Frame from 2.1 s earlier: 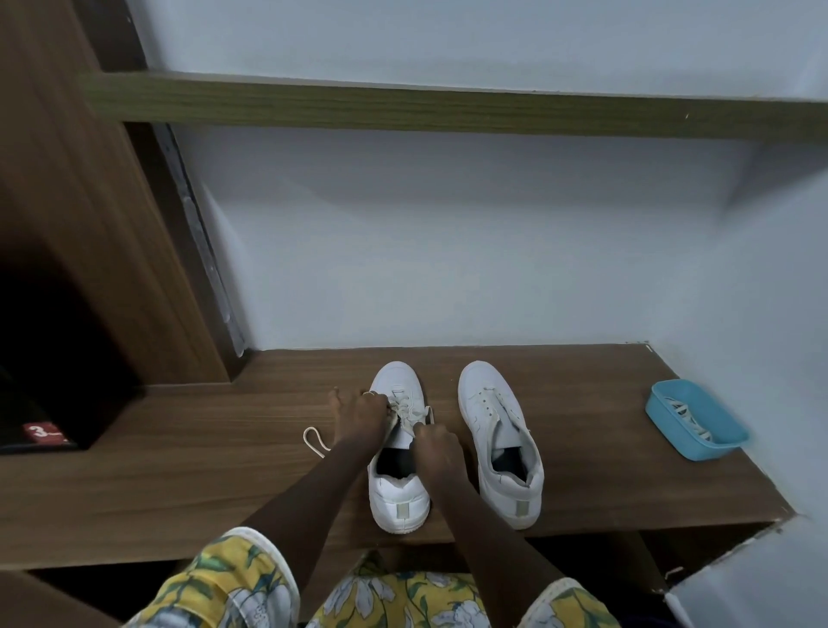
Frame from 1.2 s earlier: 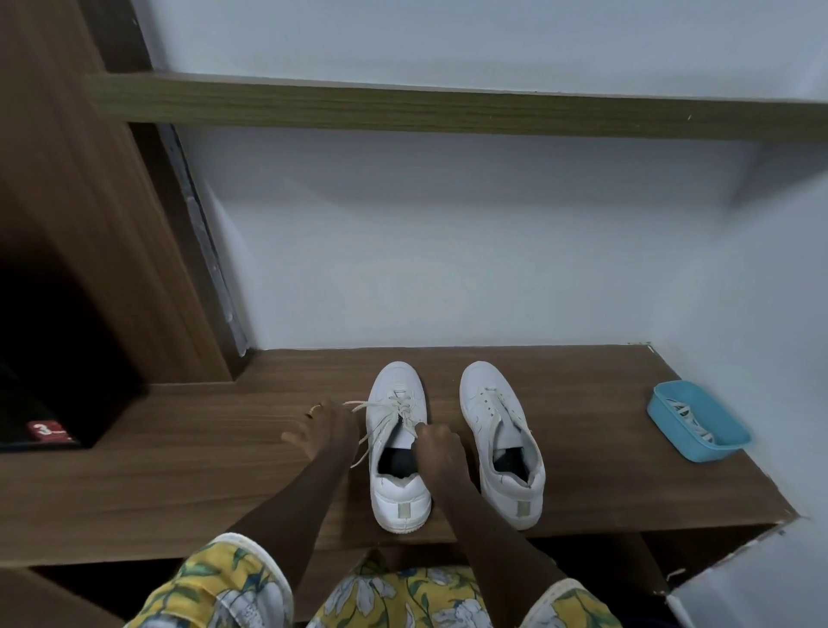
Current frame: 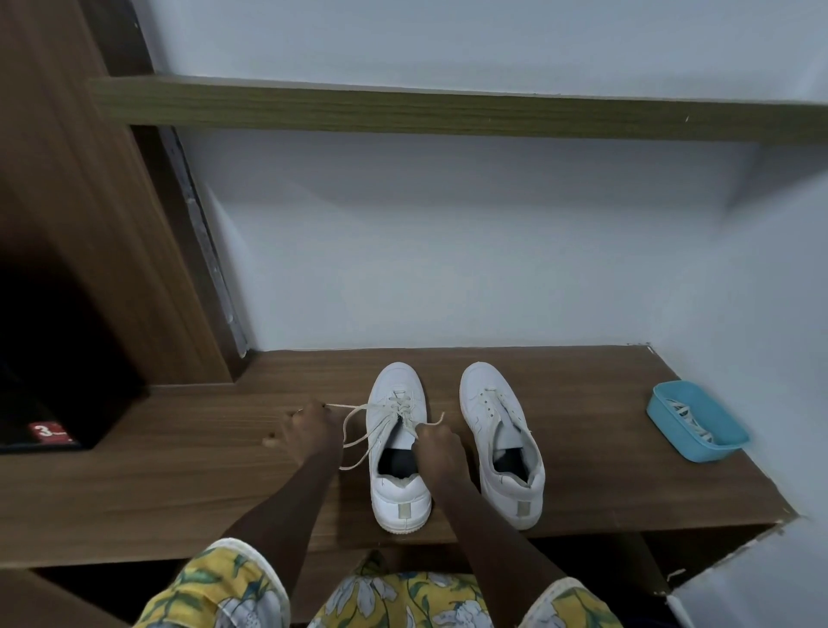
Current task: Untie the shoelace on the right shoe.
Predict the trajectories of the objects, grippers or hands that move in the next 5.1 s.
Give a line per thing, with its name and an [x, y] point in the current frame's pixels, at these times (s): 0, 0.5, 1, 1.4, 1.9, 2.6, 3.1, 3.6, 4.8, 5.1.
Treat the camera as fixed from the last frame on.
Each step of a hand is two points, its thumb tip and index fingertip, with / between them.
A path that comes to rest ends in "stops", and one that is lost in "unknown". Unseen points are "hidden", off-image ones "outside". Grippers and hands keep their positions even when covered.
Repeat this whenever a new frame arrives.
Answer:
white shoelace: [365, 422] [328, 436] [386, 413] [370, 418] [363, 422] [360, 427] [331, 428] [335, 427] [344, 423] [342, 425]
left hand: [319, 415]/[321, 421] [392, 411]/[396, 403] [365, 415]/[374, 413] [343, 414]/[349, 414] [326, 418]/[332, 421] [318, 419]/[313, 433] [398, 402]/[386, 420] [389, 421]/[384, 434] [377, 427]/[379, 429] [375, 433]/[379, 428]
right hand: [427, 433]/[424, 432] [423, 435]/[421, 429] [428, 434]/[424, 431] [427, 433]/[424, 429] [429, 435]/[425, 433] [427, 437]/[425, 434] [408, 415]/[406, 415] [403, 411]/[400, 408] [400, 417]/[406, 398] [400, 408]/[399, 403]

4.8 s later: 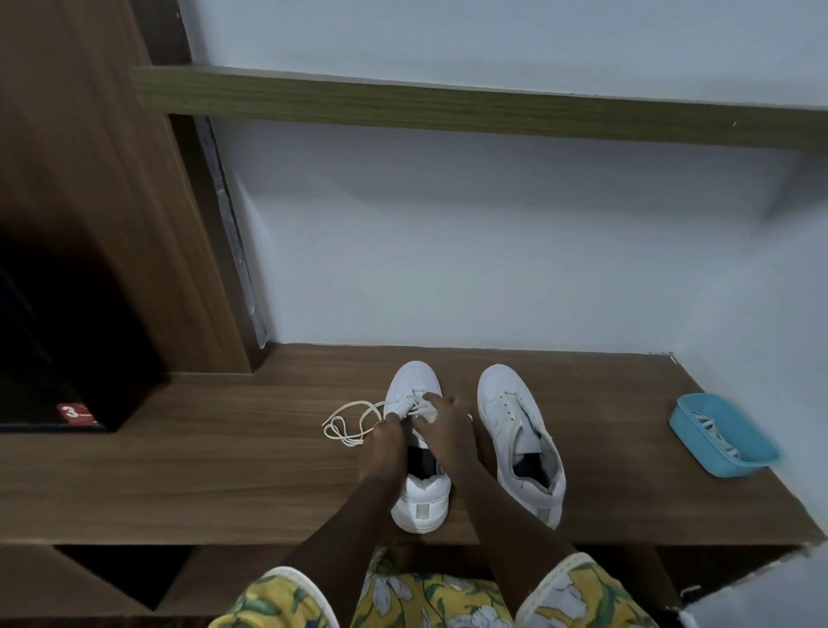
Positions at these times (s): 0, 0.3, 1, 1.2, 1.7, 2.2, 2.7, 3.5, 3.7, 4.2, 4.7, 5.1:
white shoelace: [362, 420] [361, 421] [362, 421] [360, 421] [377, 412] [362, 415] [403, 415] [402, 411] [404, 411] [415, 412] stops
left hand: [396, 425]/[397, 427] [393, 431]/[397, 426] [391, 432]/[395, 428] [394, 431]/[397, 429] [392, 431]/[396, 418] [393, 432]/[394, 421] [387, 431]/[387, 406] [392, 435]/[394, 423] [391, 434]/[395, 421] [384, 436]/[392, 408] [395, 436]/[397, 425] [387, 434]/[393, 423]
right hand: [419, 416]/[426, 397] [419, 407]/[418, 402] [419, 409]/[417, 406] [422, 407]/[423, 404] [474, 424]/[475, 427] [418, 409]/[417, 410] [479, 423]/[479, 421] [419, 412]/[418, 404] [426, 417]/[427, 404] [468, 434]/[472, 425] [420, 410]/[418, 407] [436, 465]/[442, 450]

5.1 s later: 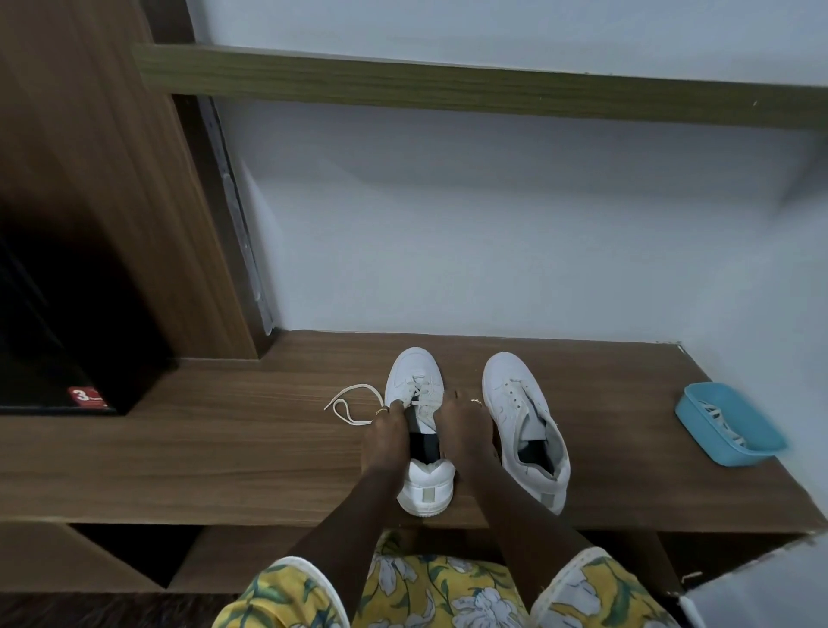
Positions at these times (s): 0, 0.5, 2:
right hand: [441, 450]/[447, 436] [473, 409]/[472, 407] [421, 389]/[418, 385]

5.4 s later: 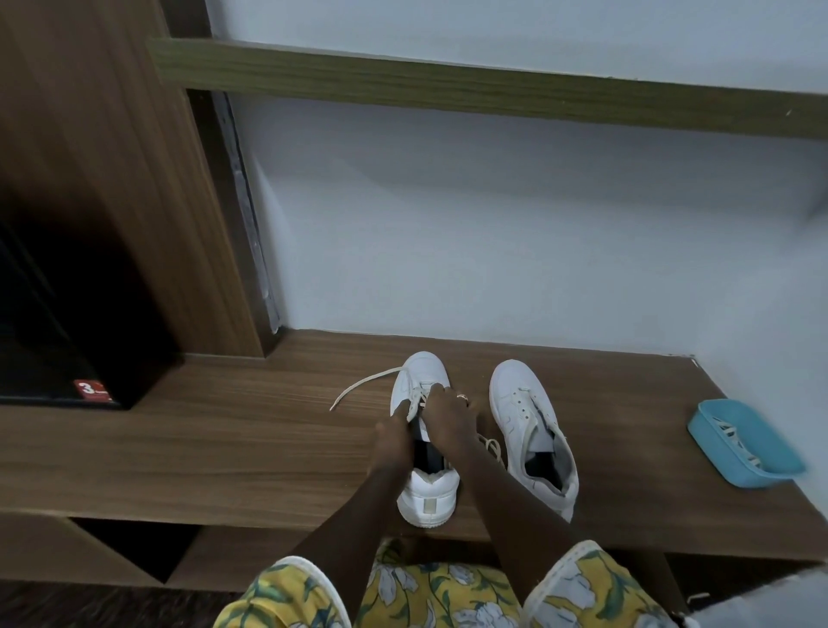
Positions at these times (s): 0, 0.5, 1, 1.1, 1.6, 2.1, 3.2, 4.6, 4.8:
white shoelace: [418, 396] [433, 404] [427, 399] [427, 400] [438, 410] [430, 401] [430, 401] [491, 445] [491, 445]
right hand: [437, 401]/[437, 389] [479, 413]/[477, 407] [446, 404]/[441, 399] [446, 404]/[443, 397] [482, 415]/[478, 412] [446, 404]/[445, 396] [443, 403]/[440, 395] [430, 420]/[441, 417] [450, 427]/[446, 425]

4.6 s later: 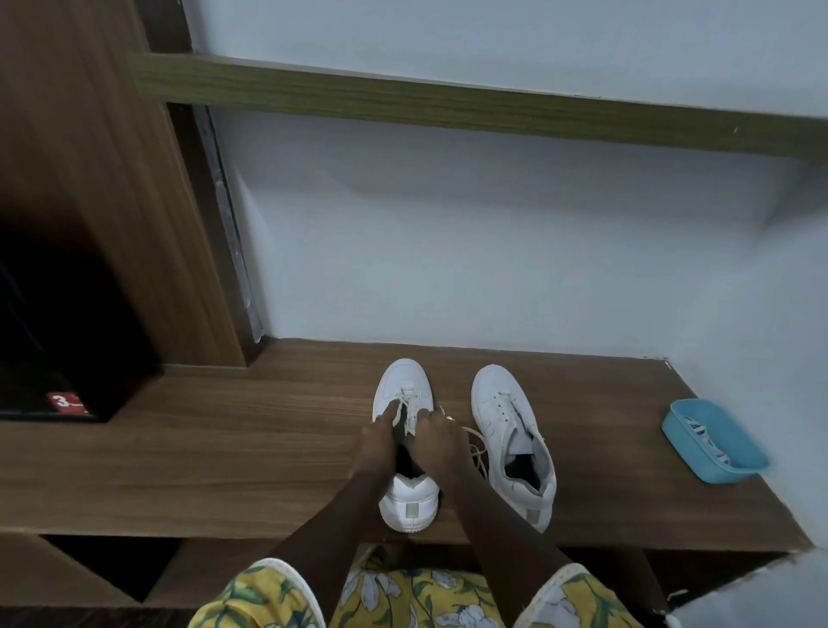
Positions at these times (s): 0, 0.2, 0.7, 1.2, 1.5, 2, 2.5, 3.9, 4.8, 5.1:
white shoelace: [471, 443] [471, 443] [470, 448] [455, 431] [455, 430] [445, 422] [440, 419] [434, 417] [422, 413] [416, 411]
left hand: [395, 437]/[397, 395] [401, 441]/[398, 399] [408, 404]/[407, 404] [383, 402]/[385, 413] [401, 402]/[409, 386] [380, 406]/[378, 407] [391, 406]/[402, 394] [394, 404]/[397, 399] [405, 403]/[408, 402] [387, 407]/[383, 409]
right hand: [412, 425]/[423, 422] [432, 432]/[428, 430] [432, 426]/[426, 423] [435, 429]/[435, 411] [433, 426]/[437, 403] [434, 433]/[433, 424] stops

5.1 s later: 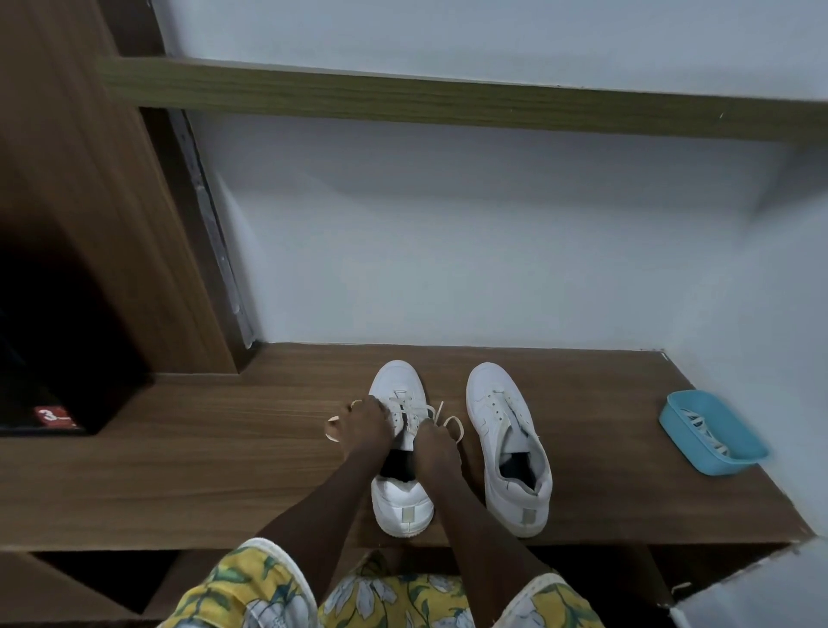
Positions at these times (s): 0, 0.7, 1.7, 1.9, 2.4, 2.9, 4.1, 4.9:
white shoelace: [408, 413] [396, 412] [360, 421] [360, 422] [332, 440] [366, 419] [324, 438] [321, 438]
left hand: [379, 410]/[375, 411] [372, 407]/[369, 398] [313, 435]/[309, 442] [311, 435]/[314, 435] [391, 405]/[390, 405] [353, 414]/[348, 411] [389, 398]/[389, 402] [388, 428]/[392, 425]

